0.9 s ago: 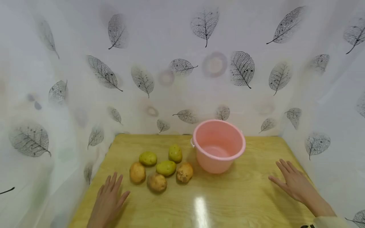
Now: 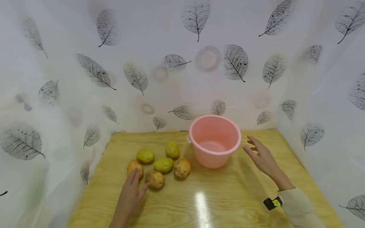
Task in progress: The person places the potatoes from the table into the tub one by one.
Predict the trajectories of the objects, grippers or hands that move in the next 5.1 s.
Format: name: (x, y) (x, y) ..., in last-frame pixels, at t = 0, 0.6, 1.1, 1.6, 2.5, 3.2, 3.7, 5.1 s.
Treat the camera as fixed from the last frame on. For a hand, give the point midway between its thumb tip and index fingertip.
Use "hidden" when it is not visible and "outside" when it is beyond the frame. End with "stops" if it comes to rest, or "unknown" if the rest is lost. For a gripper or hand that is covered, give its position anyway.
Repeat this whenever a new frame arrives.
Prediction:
brown potato: (156, 179) (156, 179) (156, 179) (155, 179) (155, 177) (153, 177) (152, 167) (179, 137)
left hand: (143, 177) (151, 178) (154, 177) (154, 177) (155, 177) (153, 175) (152, 164) (179, 135)
right hand: (246, 142) (235, 137) stops

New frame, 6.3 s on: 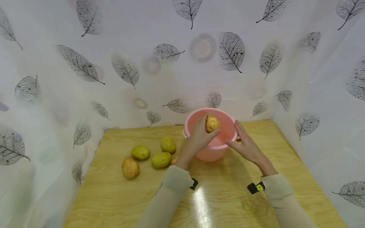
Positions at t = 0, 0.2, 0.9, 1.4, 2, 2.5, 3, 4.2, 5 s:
brown potato: (212, 124) (215, 125) (222, 128) (222, 141) (215, 143) (210, 145) stops
left hand: (213, 121) (217, 122) (223, 127) (223, 128) (221, 122) (197, 121) (168, 131) (151, 156) (155, 160)

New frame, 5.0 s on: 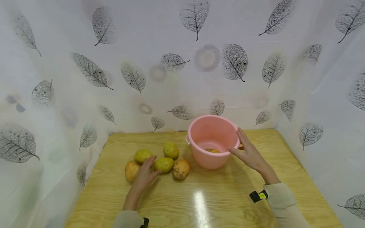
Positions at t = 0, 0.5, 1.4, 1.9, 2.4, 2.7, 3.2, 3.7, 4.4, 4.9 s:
yellow-green potato: (164, 165) (165, 165) (165, 165) (166, 165) (166, 165) (165, 164) (162, 158) (165, 148) (177, 135) (188, 130)
left hand: (158, 164) (160, 165) (162, 165) (163, 165) (164, 165) (162, 164) (159, 159) (162, 148) (174, 134) (185, 130)

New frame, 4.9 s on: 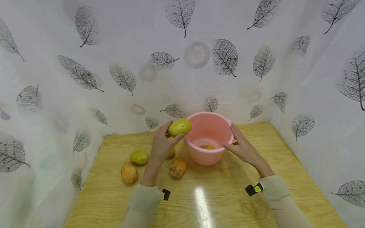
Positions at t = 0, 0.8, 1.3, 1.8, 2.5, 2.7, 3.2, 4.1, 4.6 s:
yellow-green potato: (180, 128) (199, 127) (206, 128) (212, 140) (208, 147) stops
left hand: (177, 128) (198, 126) (207, 128) (210, 129) (195, 128) (182, 131) (150, 139) (119, 161) (121, 171)

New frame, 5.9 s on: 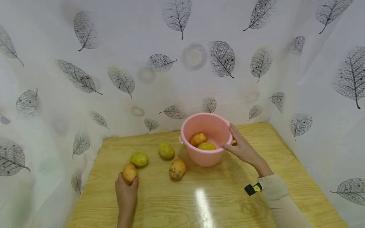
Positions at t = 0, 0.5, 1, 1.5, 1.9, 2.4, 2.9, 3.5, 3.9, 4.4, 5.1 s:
smooth brown potato: (129, 174) (127, 172) (129, 165) (138, 156) (144, 148) (157, 137) (173, 131) (189, 128) (200, 127) (208, 129) (217, 143)
left hand: (127, 177) (125, 174) (128, 166) (136, 156) (143, 149) (156, 138) (173, 132) (189, 128) (202, 125) (208, 128) (207, 128)

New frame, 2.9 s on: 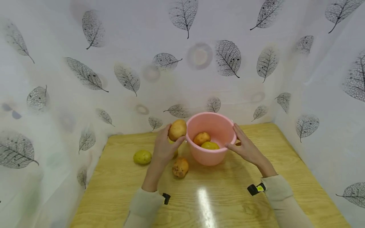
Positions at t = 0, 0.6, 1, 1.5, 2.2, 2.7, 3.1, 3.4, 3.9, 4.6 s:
smooth brown potato: (177, 130) (194, 127) (204, 126) (212, 129) (220, 143) stops
left hand: (177, 130) (194, 127) (206, 125) (212, 128) (211, 127) (189, 128) (173, 133) (167, 137) (168, 145) (173, 160)

